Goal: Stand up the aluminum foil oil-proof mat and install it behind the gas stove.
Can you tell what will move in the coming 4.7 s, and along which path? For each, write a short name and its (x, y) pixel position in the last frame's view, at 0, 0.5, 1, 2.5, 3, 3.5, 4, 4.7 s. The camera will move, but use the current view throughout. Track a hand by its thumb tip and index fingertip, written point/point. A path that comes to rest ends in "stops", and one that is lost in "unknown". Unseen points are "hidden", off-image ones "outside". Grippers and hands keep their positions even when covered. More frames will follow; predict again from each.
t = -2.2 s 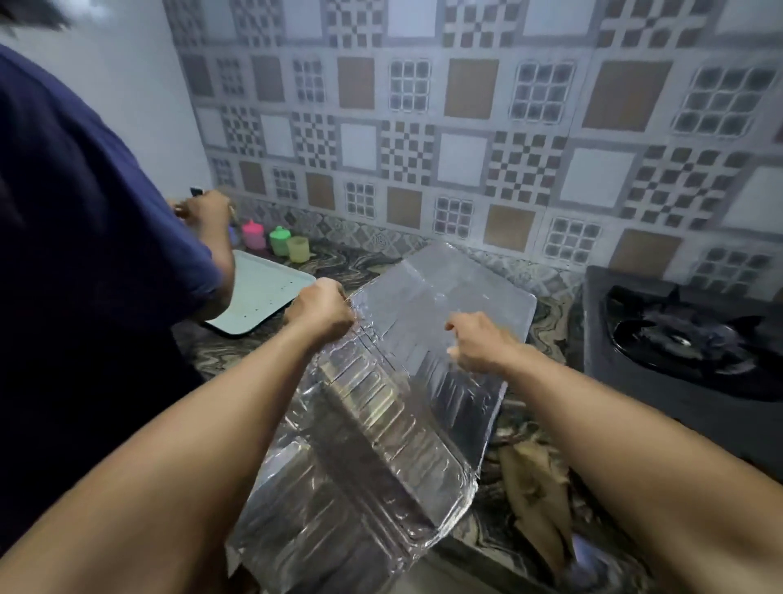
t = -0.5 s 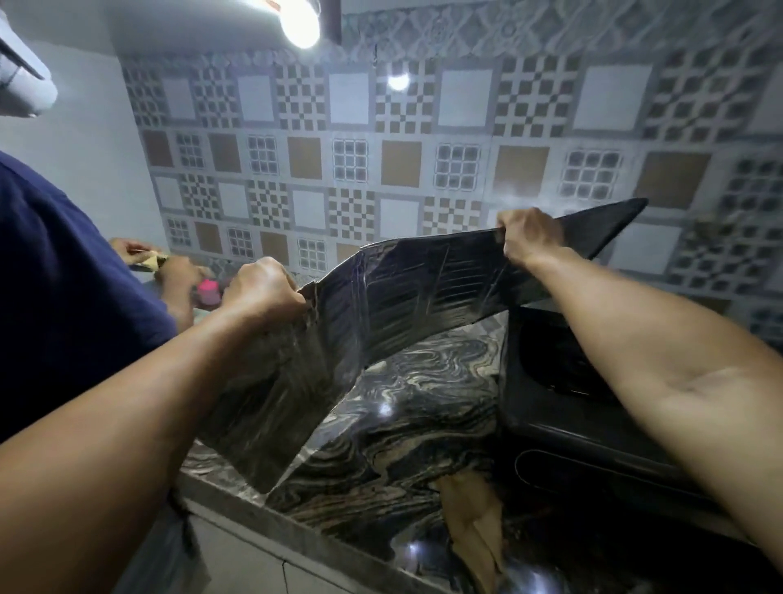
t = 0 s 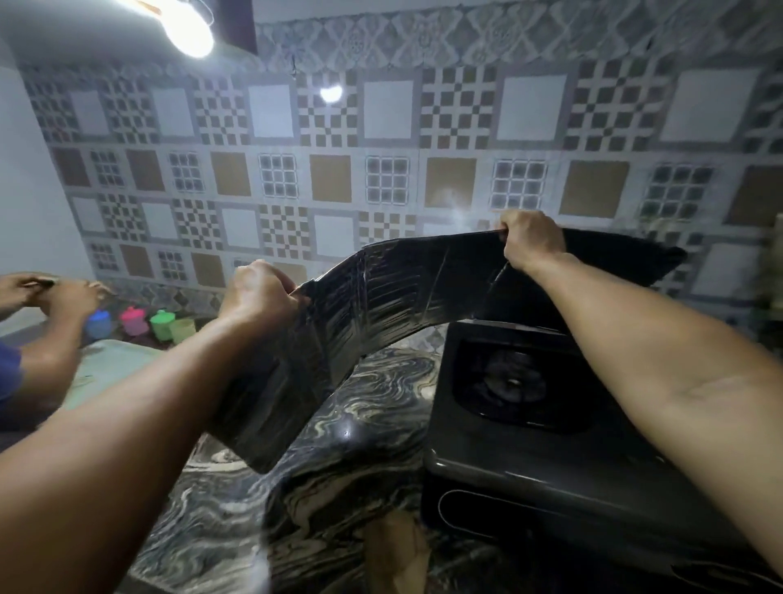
folding aluminum foil splatter guard: (410, 288) (480, 280) (532, 279) (530, 287) (519, 286) (522, 282) (495, 288) (505, 284)
left hand: (307, 296)/(299, 294) (402, 286)/(393, 284) (402, 307)/(401, 303) (433, 336)/(435, 342) (424, 331)/(416, 338) (437, 361)/(442, 356) (438, 365)/(462, 349) (443, 364)/(457, 353)
right hand: (525, 236)/(507, 237) (573, 235)/(552, 238) (603, 244)/(587, 244) (694, 307)/(759, 293) (718, 295)/(734, 297) (582, 257)/(583, 241) (463, 255)/(461, 251) (544, 267)/(541, 263)

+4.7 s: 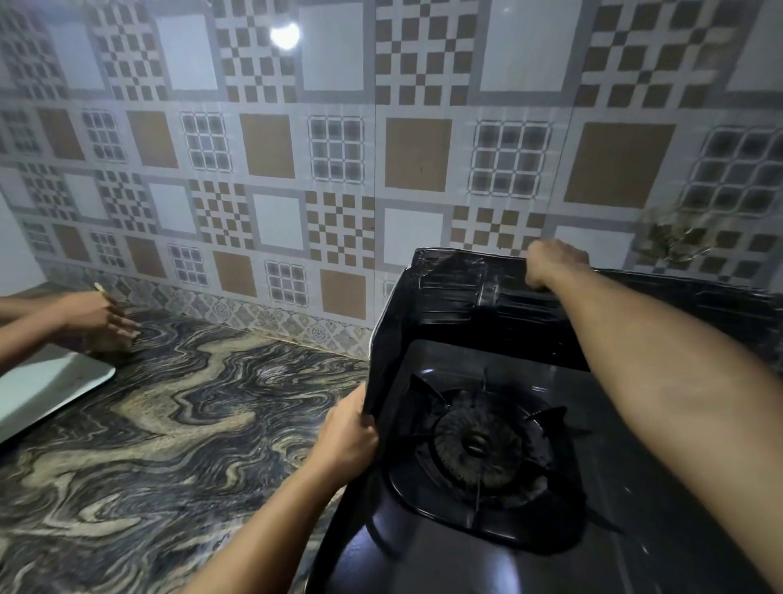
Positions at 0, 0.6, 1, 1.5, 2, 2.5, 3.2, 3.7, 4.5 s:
folding aluminum foil splatter guard: (477, 300) (491, 302) (497, 301) (492, 300) (499, 297) (485, 297) (480, 298) (503, 305) (511, 307)
left hand: (371, 419)/(394, 404) (364, 419)/(379, 396) (366, 409)/(386, 390) (357, 410)/(347, 386) (356, 416)/(378, 403) (337, 405)/(342, 406) (322, 426)/(332, 424) (363, 429)/(361, 426) (369, 382)/(324, 355)
right hand: (539, 274)/(535, 267) (585, 279)/(582, 264) (614, 269)/(598, 265) (630, 269)/(613, 261) (602, 293)/(600, 268) (580, 270)/(575, 264) (619, 273)/(605, 267) (647, 297)/(644, 287) (615, 299)/(616, 274)

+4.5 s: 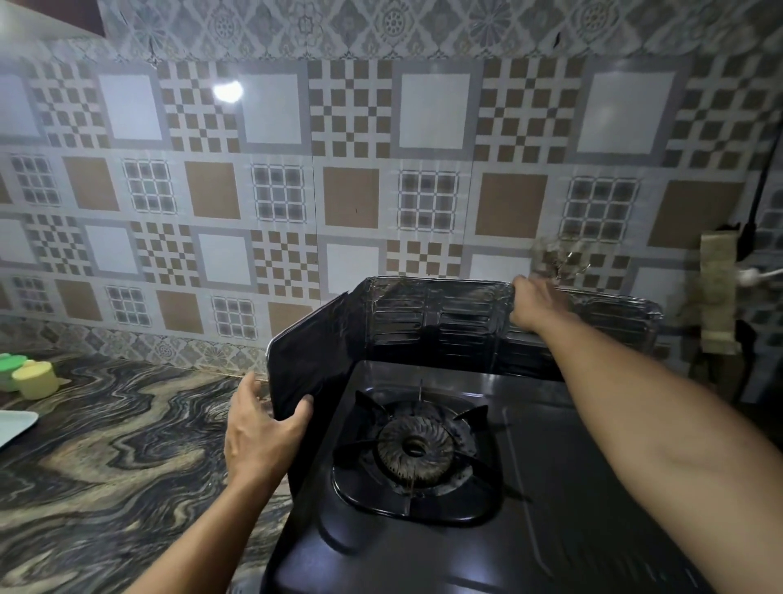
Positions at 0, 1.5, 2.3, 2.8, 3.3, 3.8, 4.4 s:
left hand: (314, 396)/(272, 377) outside outside outside outside (184, 541)/(172, 559) outside/(209, 571)
right hand: (518, 312)/(518, 292) outside outside outside outside outside (278, 513)/(225, 517)

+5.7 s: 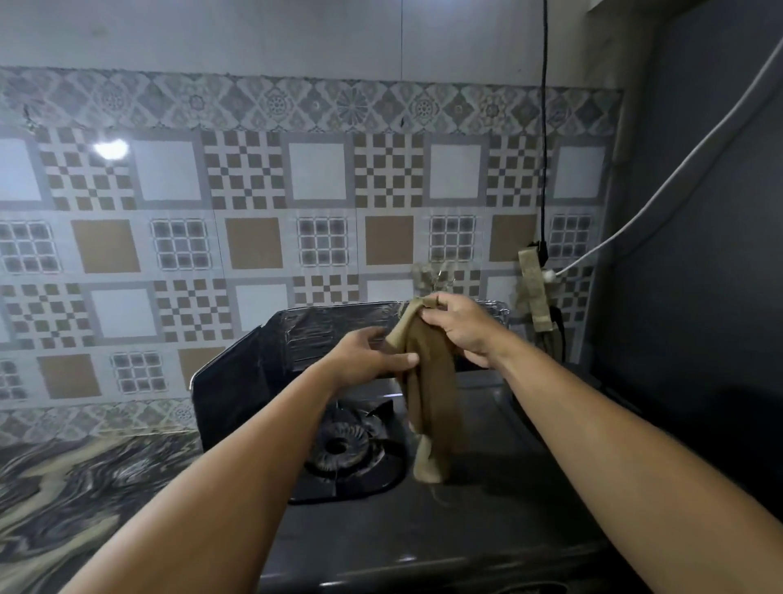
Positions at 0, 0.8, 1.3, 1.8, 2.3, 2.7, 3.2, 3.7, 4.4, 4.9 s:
folding aluminum foil splatter guard: (328, 334) (328, 334) (328, 334) (328, 334) (328, 334) (328, 334) (328, 334) (303, 357) stops
brown cloth rag: (431, 386) (421, 322) (441, 322) (434, 323) (434, 326) (426, 323) stops
left hand: (422, 359)/(388, 331) (382, 260)/(381, 265) (396, 290)/(393, 302) (392, 298)/(391, 313) (403, 331)/(392, 334) (318, 311)/(305, 310) (230, 357)/(225, 361) (241, 366)/(275, 344) (258, 357)/(266, 362) (268, 318)/(279, 348)
right hand: (421, 313)/(414, 310) (452, 301)/(451, 298) (462, 288)/(447, 290) (461, 287)/(439, 279) (454, 306)/(440, 302) (393, 301)/(387, 304) (276, 329)/(267, 310) (267, 326)/(263, 333) (273, 327)/(263, 335) (276, 330)/(256, 321)

